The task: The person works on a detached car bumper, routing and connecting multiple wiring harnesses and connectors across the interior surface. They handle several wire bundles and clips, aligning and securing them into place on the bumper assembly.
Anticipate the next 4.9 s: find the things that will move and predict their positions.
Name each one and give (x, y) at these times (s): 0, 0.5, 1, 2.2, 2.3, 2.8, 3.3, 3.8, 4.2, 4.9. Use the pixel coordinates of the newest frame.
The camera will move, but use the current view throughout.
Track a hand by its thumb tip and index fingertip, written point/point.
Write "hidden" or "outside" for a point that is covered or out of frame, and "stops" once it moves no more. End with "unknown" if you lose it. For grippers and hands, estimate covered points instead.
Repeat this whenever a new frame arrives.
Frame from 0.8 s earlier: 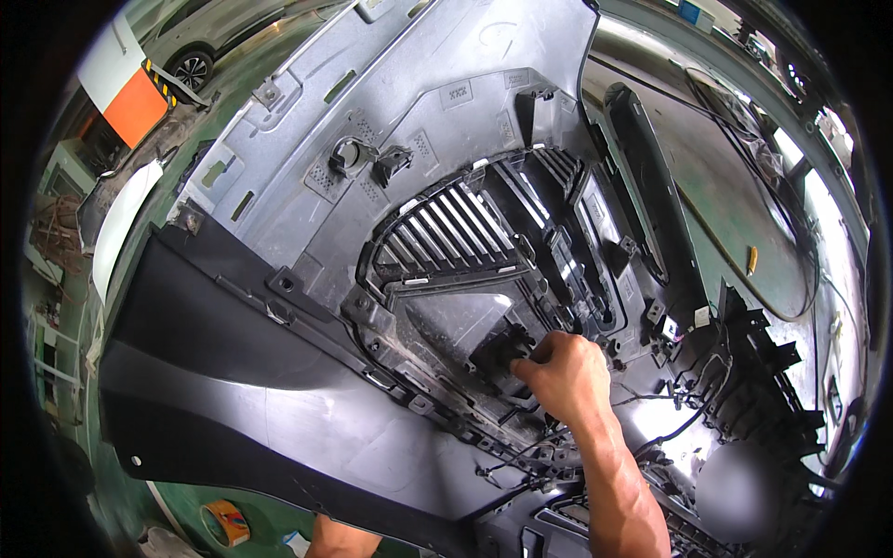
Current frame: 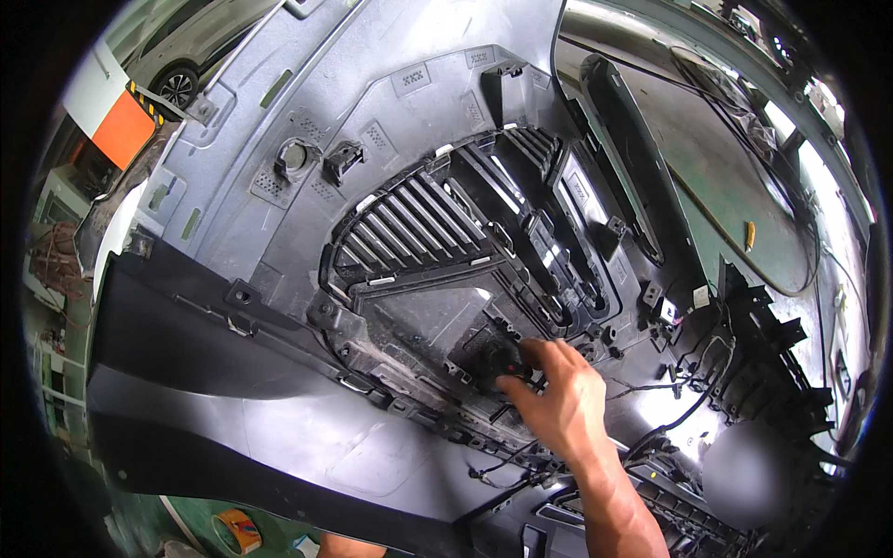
black wiring harness with grey connector: (522, 452) (522, 452) (522, 452) (528, 458) (532, 454) (517, 425) (501, 445) (533, 433) (539, 454) (536, 403)
left hand: (388, 507)/(385, 493) (390, 512)/(386, 496) (398, 513)/(396, 494) (408, 411)/(414, 404) (408, 411)/(415, 405) (353, 450)/(361, 442) (411, 556)/(412, 545) (455, 511)/(464, 489) (376, 494)/(397, 464) (292, 482)/(318, 440)
right hand: (505, 382)/(530, 345) (493, 377)/(510, 344) (517, 495)/(503, 474) (534, 487)/(532, 479) (536, 486)/(534, 476) (563, 537)/(566, 525) outside (577, 492)/(588, 464) (658, 419)/(680, 396) (703, 341)/(694, 338)

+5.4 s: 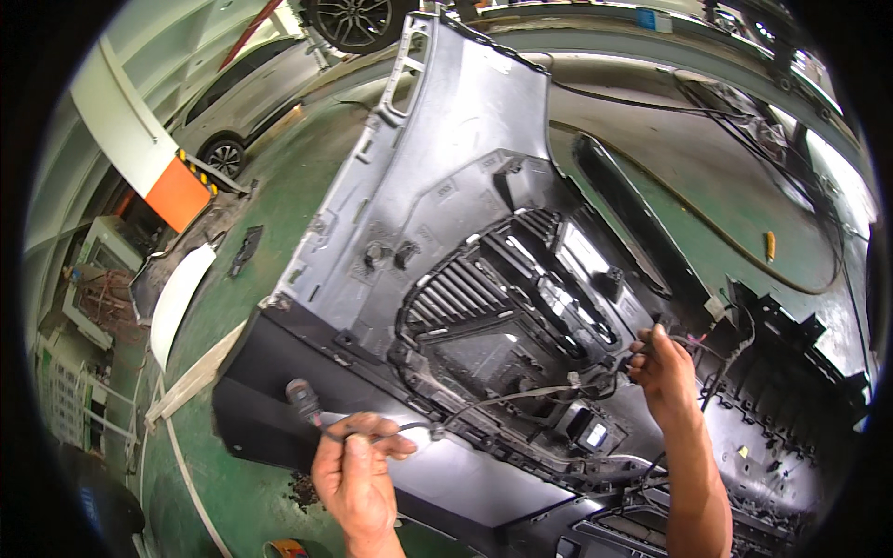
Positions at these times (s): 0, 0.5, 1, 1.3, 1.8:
black wiring harness with grey connector: (495, 400) (541, 408) (517, 429) (507, 412) (463, 328)
left hand: (353, 438)/(364, 417) (491, 444)/(494, 421) (507, 451)/(506, 431) (516, 451)/(509, 430) (210, 424)/(216, 407)
right hand: (660, 328)/(646, 337) (650, 446)/(656, 424) (523, 435)/(533, 395) (496, 412)/(512, 378) (432, 278)/(432, 281)

